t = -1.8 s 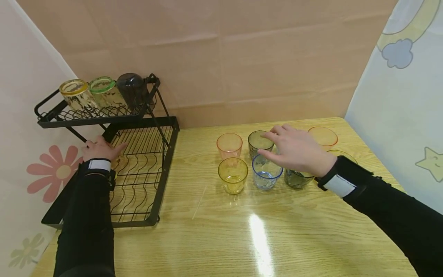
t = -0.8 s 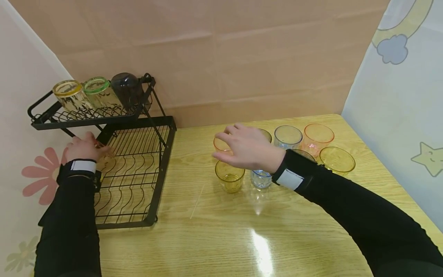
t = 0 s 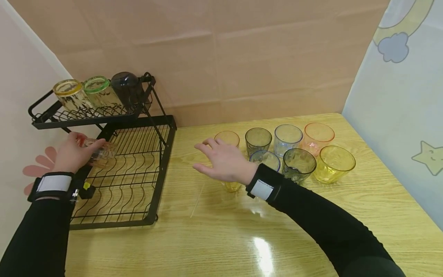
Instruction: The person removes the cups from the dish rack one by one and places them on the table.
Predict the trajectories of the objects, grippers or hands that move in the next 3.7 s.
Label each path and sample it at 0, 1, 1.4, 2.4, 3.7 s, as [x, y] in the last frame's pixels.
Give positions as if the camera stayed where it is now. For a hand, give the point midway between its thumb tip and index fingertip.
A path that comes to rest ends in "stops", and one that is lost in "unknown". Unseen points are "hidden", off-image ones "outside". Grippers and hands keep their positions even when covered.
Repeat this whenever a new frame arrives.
pink translucent cup: [101, 154] [177, 160] [190, 160] [231, 207] [235, 205]
left hand: [91, 140] [164, 149] [177, 152] [129, 114] [131, 66]
right hand: [196, 157] [184, 143] [192, 148] [220, 215] [235, 187]

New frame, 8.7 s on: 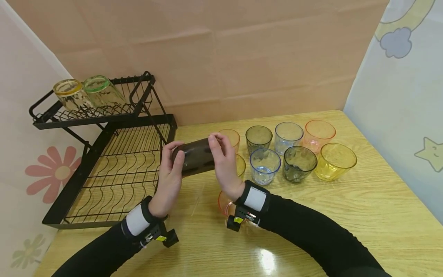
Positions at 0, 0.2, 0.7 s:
tall dark gray cup: [196, 157] [206, 154] [253, 164]
left hand: [185, 147] [192, 149] [165, 137]
right hand: [212, 137] [221, 133] [255, 146]

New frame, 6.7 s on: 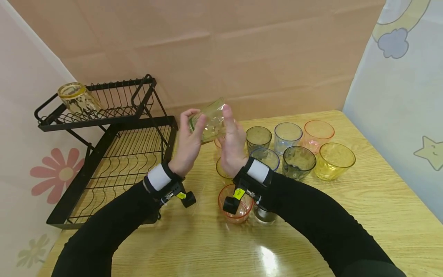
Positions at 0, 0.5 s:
green translucent cup: [209, 122] [244, 129]
left hand: [204, 113] [191, 129]
right hand: [226, 110] [259, 116]

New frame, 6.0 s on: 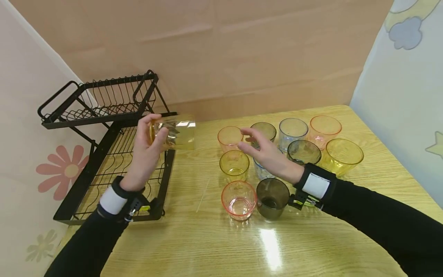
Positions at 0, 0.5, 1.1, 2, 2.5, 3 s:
tall yellow translucent cup: hidden [215, 129] [245, 122] [345, 139] [385, 170] [362, 186]

